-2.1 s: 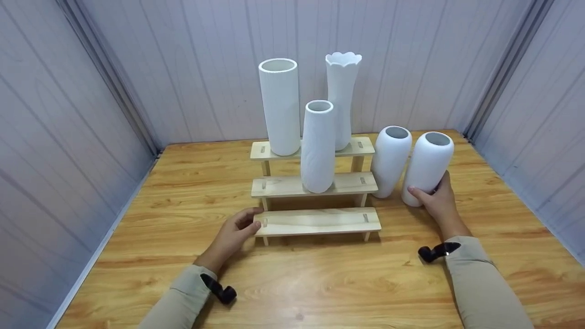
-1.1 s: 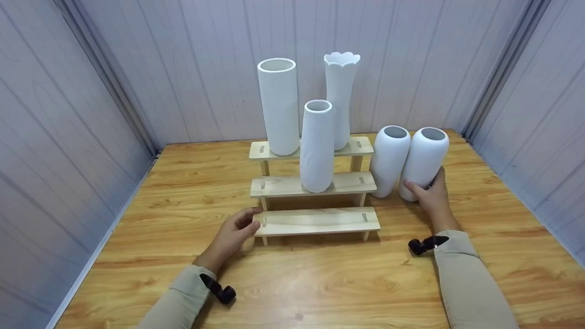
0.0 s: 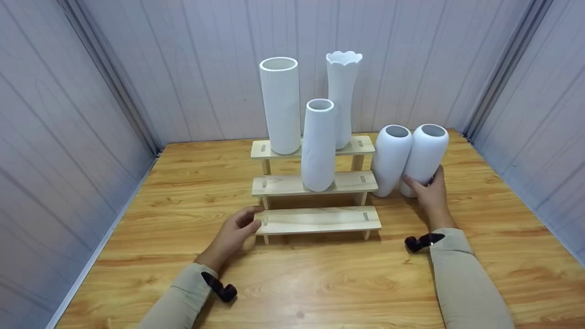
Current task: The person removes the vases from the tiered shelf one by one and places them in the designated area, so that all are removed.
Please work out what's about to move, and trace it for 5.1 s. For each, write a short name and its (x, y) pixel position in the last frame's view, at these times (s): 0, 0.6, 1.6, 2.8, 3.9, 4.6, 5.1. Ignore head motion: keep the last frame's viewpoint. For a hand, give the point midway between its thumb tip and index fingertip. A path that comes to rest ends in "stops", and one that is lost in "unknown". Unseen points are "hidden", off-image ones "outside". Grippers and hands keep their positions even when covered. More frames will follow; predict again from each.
right hand: (417, 164) (418, 165) (435, 143) (433, 133) (369, 147) (342, 156) (328, 160)

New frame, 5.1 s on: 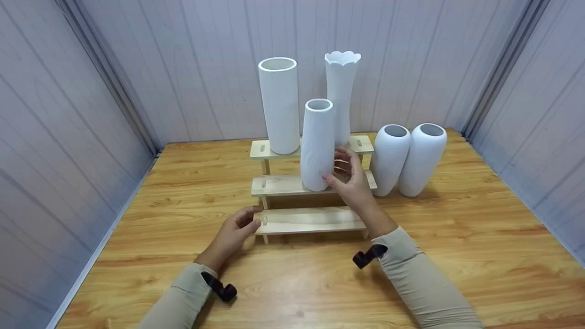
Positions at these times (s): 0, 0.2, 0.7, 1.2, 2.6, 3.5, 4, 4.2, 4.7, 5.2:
tapered textured white vase: (317, 146) (317, 146) (317, 146) (317, 146) (333, 150) (348, 150) (353, 150) (354, 150) (363, 150) (370, 150)
right hand: (327, 160) (324, 160) (317, 159) (315, 158) (331, 160) (343, 162) (347, 163) (348, 163) (358, 162) (365, 164)

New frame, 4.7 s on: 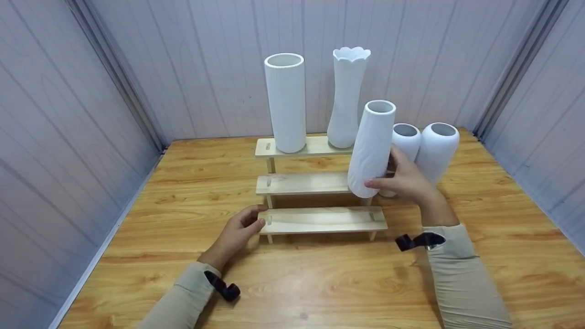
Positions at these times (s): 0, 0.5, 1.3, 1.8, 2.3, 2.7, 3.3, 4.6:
tapered textured white vase: (371, 150) (379, 150) (396, 151) (410, 151) (416, 155) (427, 159) (446, 166) (453, 176)
right hand: (365, 162) (373, 164) (387, 163) (402, 163) (408, 166) (418, 170) (436, 177) (443, 185)

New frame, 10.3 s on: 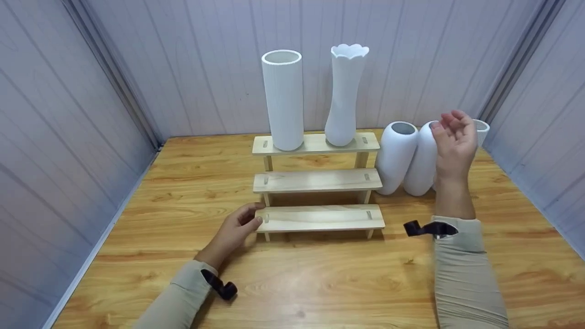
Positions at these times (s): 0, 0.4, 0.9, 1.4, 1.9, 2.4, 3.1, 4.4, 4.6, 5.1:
white vase with scalloped rim: (345, 95) (345, 95) (345, 95) (345, 95) (344, 96) (345, 95) (348, 101) (370, 119) (376, 124) (390, 136)
right hand: (439, 115) (409, 112) (373, 118) (348, 116) (338, 112) (336, 113) (340, 119) (358, 137) (363, 141) (378, 152)

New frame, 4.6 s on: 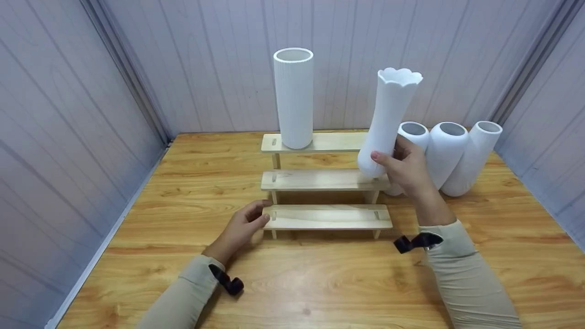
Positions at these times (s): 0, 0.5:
white vase with scalloped rim: (387, 124) (401, 136)
right hand: (373, 141) (387, 152)

